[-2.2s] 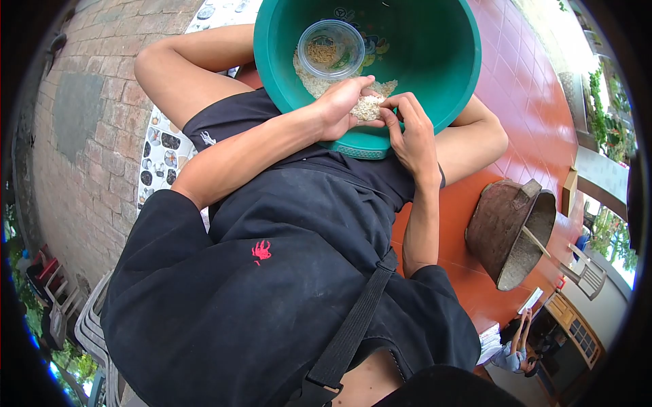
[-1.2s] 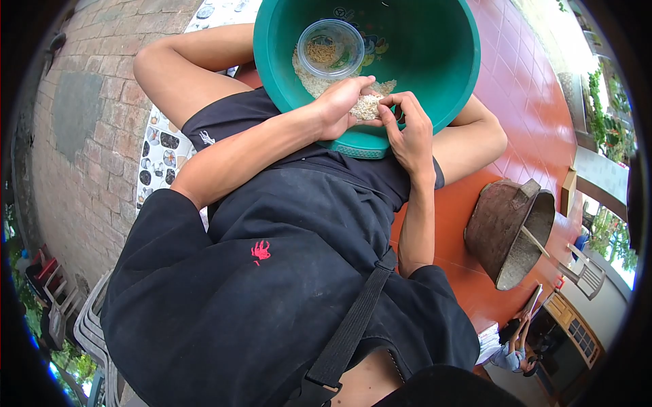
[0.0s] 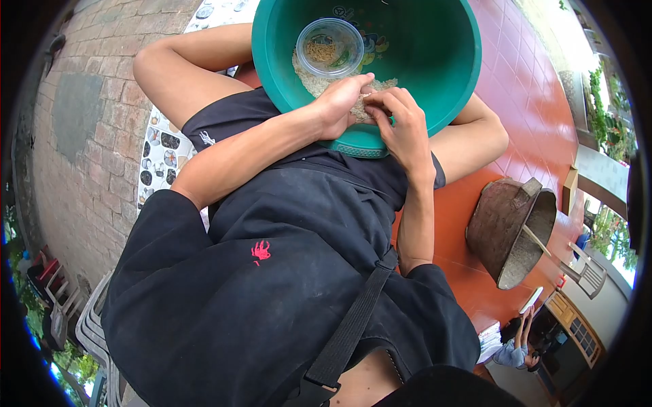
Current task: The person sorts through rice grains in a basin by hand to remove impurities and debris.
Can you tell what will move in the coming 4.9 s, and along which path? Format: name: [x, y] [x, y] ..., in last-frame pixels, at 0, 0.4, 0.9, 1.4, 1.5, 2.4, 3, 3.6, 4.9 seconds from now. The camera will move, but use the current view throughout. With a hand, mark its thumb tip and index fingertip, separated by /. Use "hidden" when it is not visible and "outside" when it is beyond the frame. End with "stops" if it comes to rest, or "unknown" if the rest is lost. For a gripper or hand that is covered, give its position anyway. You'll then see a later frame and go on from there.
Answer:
left hand: [371, 75]/[379, 90] [372, 75]/[380, 90] [374, 76]/[381, 88] [378, 81]/[383, 93] [379, 82]/[383, 94] [384, 84]/[392, 93] [373, 79]/[385, 89] [375, 79]/[387, 93] [363, 65]/[383, 90]
right hand: [371, 109]/[370, 99] [375, 107]/[373, 96] [378, 107]/[376, 97] [373, 111]/[373, 101] [372, 110]/[373, 102] [365, 85]/[369, 77] [387, 84]/[389, 77] [384, 102]/[382, 93] [372, 99]/[369, 91]

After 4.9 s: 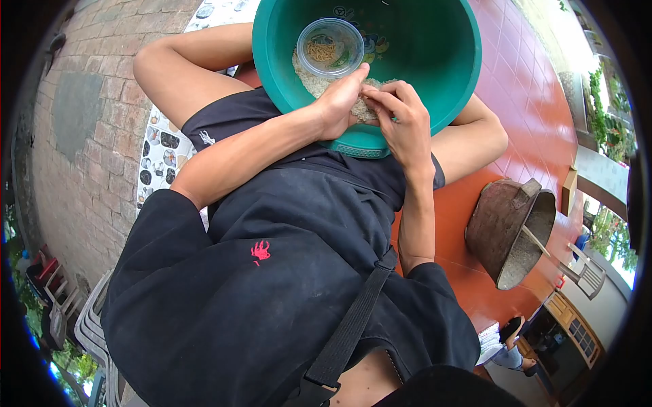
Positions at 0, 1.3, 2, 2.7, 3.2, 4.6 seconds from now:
left hand: [364, 66]/[383, 90] [371, 68]/[387, 92] [371, 70]/[385, 91] [375, 74]/[385, 92] [366, 69]/[379, 84] [373, 73]/[385, 97]
right hand: [373, 99]/[369, 92] [368, 83]/[364, 71] [368, 117]/[368, 107] [363, 115]/[366, 108] [362, 97]/[365, 89] [373, 120]/[376, 111]

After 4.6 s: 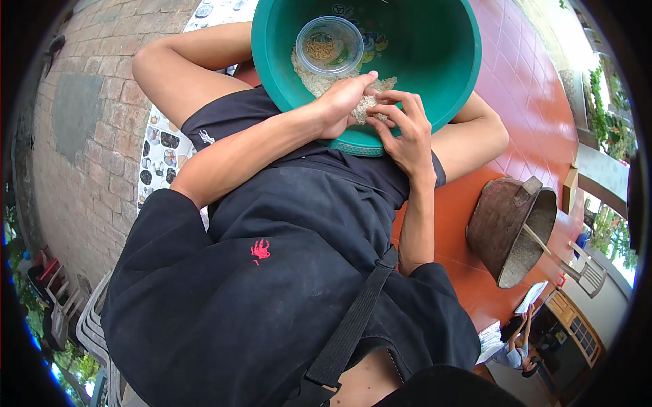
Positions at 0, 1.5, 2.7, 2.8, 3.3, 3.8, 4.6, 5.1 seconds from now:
right hand: [373, 118]/[376, 109] [390, 118]/[388, 109] [387, 99]/[387, 94] [384, 104]/[380, 96] [381, 119]/[378, 114] [382, 97]/[382, 88] [384, 116]/[383, 108] [380, 115]/[386, 111]

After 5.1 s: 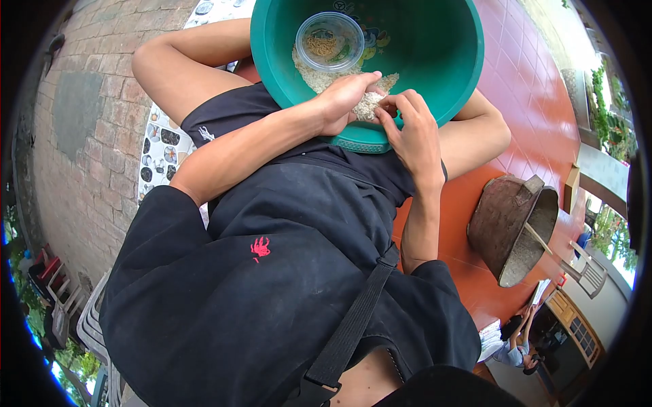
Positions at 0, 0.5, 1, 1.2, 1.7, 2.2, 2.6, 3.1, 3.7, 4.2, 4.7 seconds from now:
right hand: [381, 112]/[387, 107] [379, 111]/[384, 107] [379, 112]/[383, 108] [378, 113]/[383, 109] [394, 99]/[393, 102] [377, 63]/[384, 62] [367, 68]/[368, 62] [377, 109]/[378, 100] [373, 106]/[375, 101] [374, 101]/[379, 96] [374, 85]/[377, 83]

